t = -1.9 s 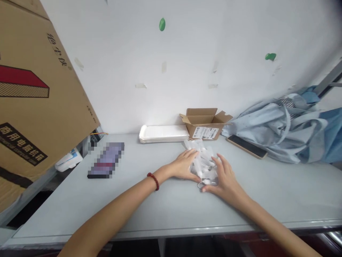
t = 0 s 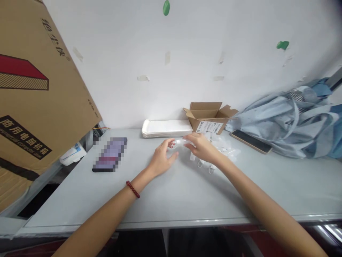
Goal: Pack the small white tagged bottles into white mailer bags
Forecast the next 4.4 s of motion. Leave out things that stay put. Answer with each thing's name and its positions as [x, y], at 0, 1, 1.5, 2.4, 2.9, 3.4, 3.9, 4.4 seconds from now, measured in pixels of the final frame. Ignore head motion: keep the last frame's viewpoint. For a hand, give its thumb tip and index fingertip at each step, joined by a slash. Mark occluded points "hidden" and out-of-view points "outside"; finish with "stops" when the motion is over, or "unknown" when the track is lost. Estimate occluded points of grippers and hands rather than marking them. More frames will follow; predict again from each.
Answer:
handful of small white tagged bottles: [181, 143] [226, 166] [217, 158] [205, 136] [183, 146] [184, 146] [184, 147] [181, 151]
small white tagged bottle: hidden [194, 153] [194, 153] [184, 151] [167, 141] [176, 147] [175, 149] hidden
left hand: [178, 153]/[176, 141] [177, 154]/[179, 150] [177, 155]/[179, 150] [185, 157]/[183, 148] [167, 143]/[168, 146] [178, 154]/[180, 154] [173, 152]/[174, 151] [173, 150]/[172, 153]
right hand: [188, 144]/[183, 141] [228, 168]/[225, 166] [224, 159]/[212, 158] [199, 143]/[199, 137] [178, 151]/[181, 144] [179, 153]/[184, 151] [176, 155]/[181, 151] [176, 158]/[178, 150]

